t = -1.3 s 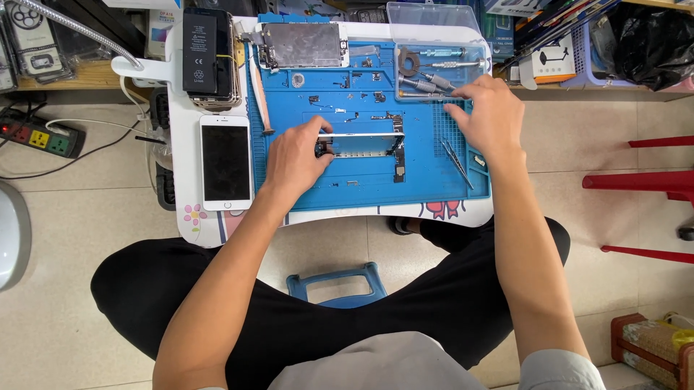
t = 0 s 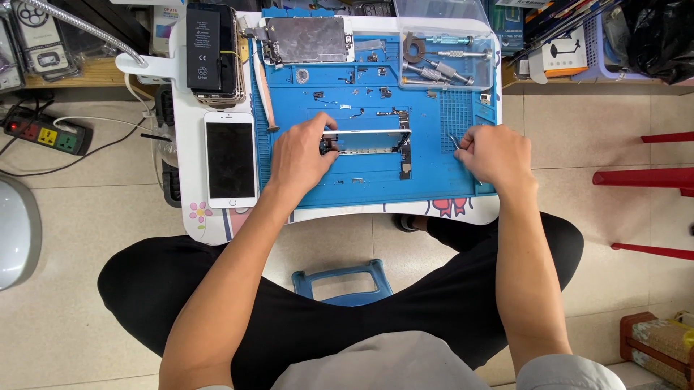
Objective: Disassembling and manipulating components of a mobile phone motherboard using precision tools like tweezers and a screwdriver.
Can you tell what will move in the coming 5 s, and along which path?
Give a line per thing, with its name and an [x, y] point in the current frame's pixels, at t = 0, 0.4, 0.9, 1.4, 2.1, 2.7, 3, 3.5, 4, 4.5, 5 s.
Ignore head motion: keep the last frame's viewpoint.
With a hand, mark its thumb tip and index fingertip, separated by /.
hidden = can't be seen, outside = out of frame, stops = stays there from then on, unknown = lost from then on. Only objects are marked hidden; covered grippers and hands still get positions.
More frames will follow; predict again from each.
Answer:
metal tweezers: [458, 146] [426, 154] [388, 147] [378, 154] [375, 155] [375, 155] [380, 154] [477, 96] [476, 89] [471, 94] [466, 96]
right hand: [463, 149]/[466, 150] [424, 135]/[418, 124] [363, 154]/[361, 147] [355, 153]/[356, 150] [354, 152]/[353, 150] [354, 151]/[355, 150] [355, 153]/[355, 153] [440, 101]/[443, 101] [453, 100]/[459, 100] [449, 108]/[449, 106] [445, 109]/[446, 107]

